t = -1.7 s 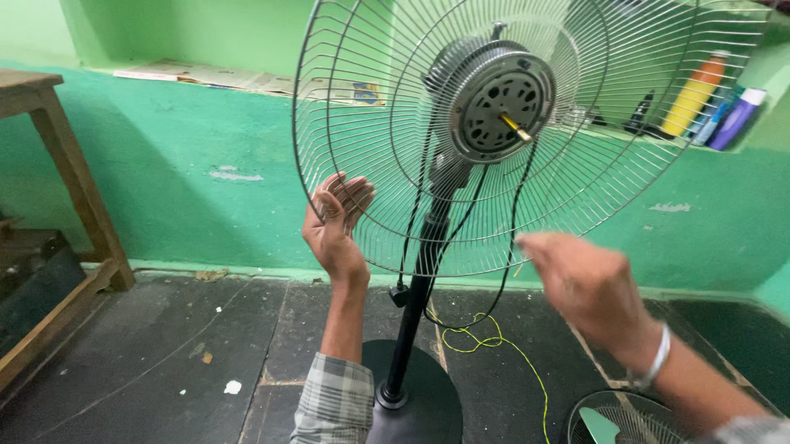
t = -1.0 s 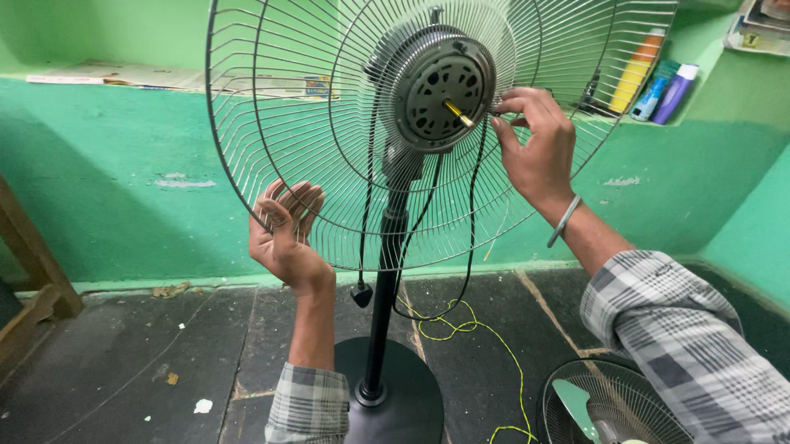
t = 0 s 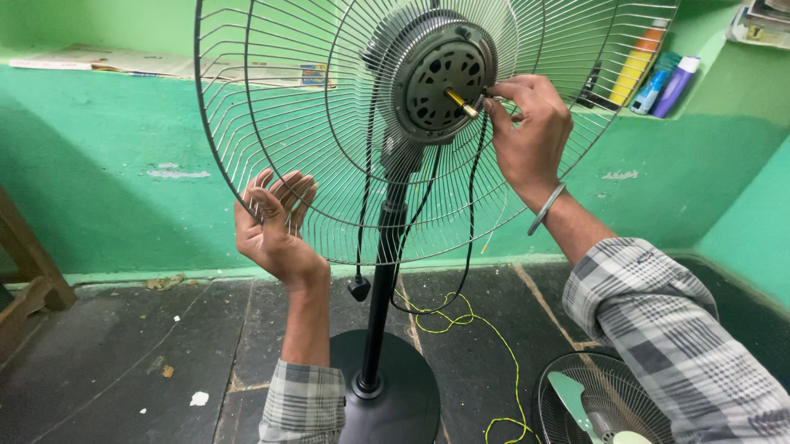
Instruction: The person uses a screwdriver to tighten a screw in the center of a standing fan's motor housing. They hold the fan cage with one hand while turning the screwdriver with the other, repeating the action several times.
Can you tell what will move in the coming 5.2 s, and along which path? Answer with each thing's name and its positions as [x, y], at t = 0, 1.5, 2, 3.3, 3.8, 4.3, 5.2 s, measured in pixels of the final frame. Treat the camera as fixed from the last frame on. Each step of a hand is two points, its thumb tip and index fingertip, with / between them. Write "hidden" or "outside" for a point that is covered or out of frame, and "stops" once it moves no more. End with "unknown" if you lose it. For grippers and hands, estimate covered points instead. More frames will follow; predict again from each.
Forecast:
left hand: [254, 188]/[269, 173] [258, 194]/[265, 180] [259, 192]/[267, 181] [261, 191]/[266, 181] [260, 193]/[267, 184] [260, 195]/[265, 185] [270, 193]/[267, 178]
right hand: [485, 100]/[492, 89] [479, 99]/[491, 100] [479, 86]/[496, 95] [479, 86]/[486, 116] [483, 90]/[488, 91] stops

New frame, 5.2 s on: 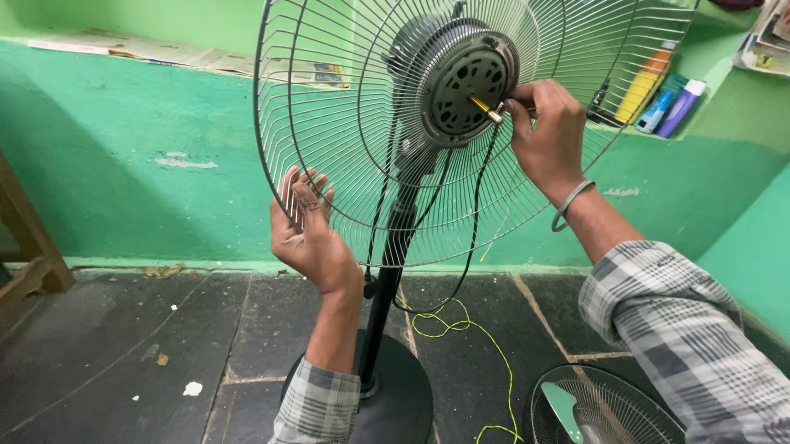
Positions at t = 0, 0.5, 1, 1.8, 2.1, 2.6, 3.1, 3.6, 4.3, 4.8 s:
left hand: [299, 185]/[296, 170] [298, 175]/[306, 167] [297, 176]/[303, 173] [288, 177]/[311, 173] [320, 215]/[349, 198] [313, 214]/[344, 199] stops

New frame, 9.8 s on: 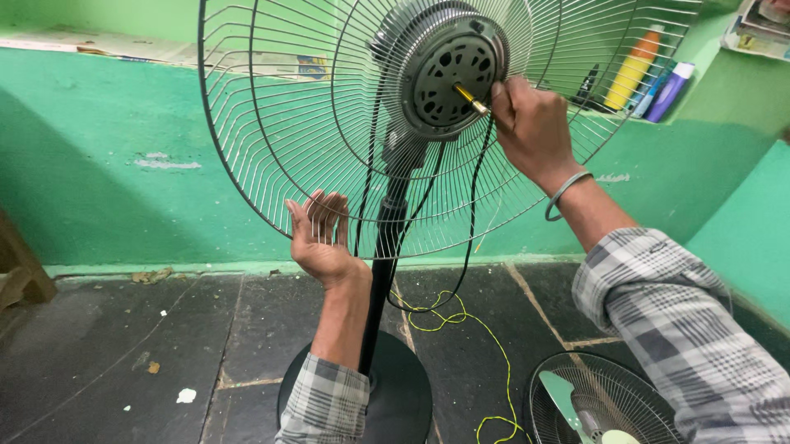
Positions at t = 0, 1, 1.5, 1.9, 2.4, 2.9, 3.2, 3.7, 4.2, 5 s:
round wire fan guard: [454, 75] [440, 127] [365, 245] [365, 245] [365, 245] [365, 245] [365, 245] [365, 245] [488, 95] [480, 93]
small metal screw: hidden hidden hidden hidden hidden outside [397, 438] [379, 335] [442, 305] [432, 305]
left hand: [287, 206]/[318, 196] [283, 257]/[314, 222] [272, 302]/[281, 304] [281, 331]/[291, 331] [340, 387]/[337, 393] [365, 373]/[363, 378] [358, 377]/[356, 378] [334, 335]/[333, 342] [274, 221]/[284, 228] [302, 232]/[299, 212]
right hand: [495, 86]/[509, 101] [489, 212]/[499, 226] [416, 429]/[420, 427] outside outside outside outside [383, 343]/[383, 336] [453, 306]/[459, 294] [439, 311]/[434, 298]

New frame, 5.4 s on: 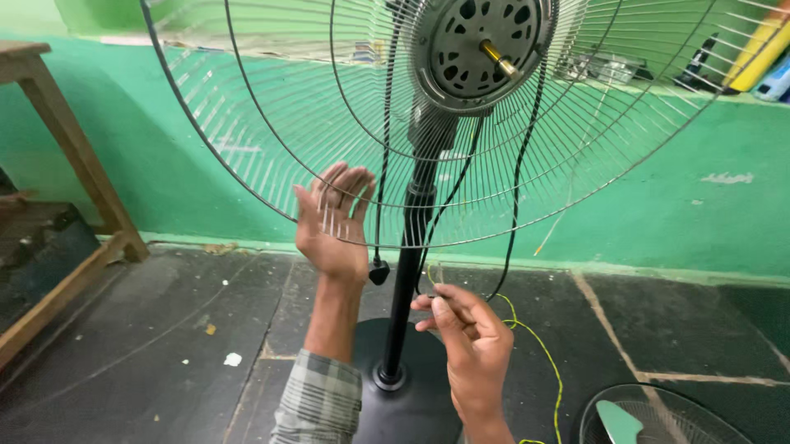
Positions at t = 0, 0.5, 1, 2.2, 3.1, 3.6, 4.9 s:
round wire fan guard: [481, 43] [481, 44] [476, 35] [472, 43] [471, 35] stops
small metal screw: [433, 295] [464, 296] [439, 104] [403, 51] [393, 43] [388, 42] hidden
left hand: [291, 192]/[339, 167] [275, 186]/[330, 156] [263, 185]/[317, 159] stops
right hand: [438, 304]/[436, 288] [466, 300]/[463, 289] [439, 123]/[449, 111] [408, 52]/[402, 36] [396, 48]/[404, 40] [384, 50]/[403, 47] [394, 42]/[416, 44]

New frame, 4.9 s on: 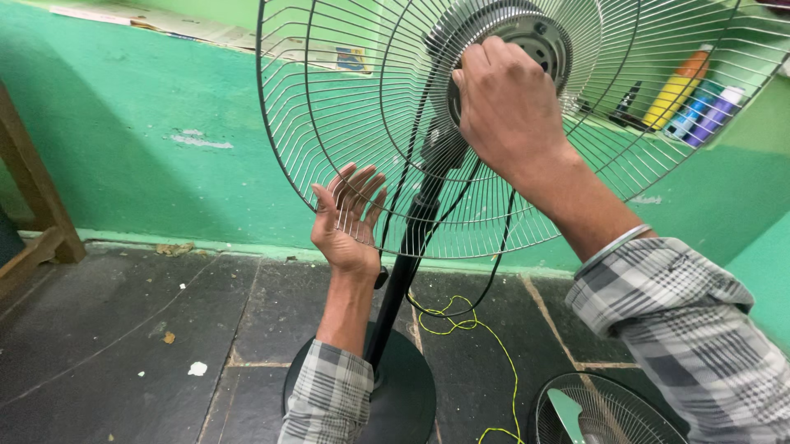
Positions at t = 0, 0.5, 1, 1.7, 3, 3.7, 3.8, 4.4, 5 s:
left hand: [315, 188]/[353, 169] [313, 189]/[352, 170] [311, 189]/[351, 169] [313, 189]/[351, 169] [309, 175]/[345, 155] [313, 166]/[344, 149] [312, 166]/[348, 150] [321, 170]/[351, 154] [312, 185]/[356, 160]
right hand: [456, 75]/[473, 79] [450, 82]/[471, 88] [448, 79]/[484, 76] [458, 86]/[475, 65] [462, 88]/[475, 86] [460, 82]/[475, 79] [466, 89]/[475, 65] [461, 91]/[479, 64] [471, 88]/[484, 79]

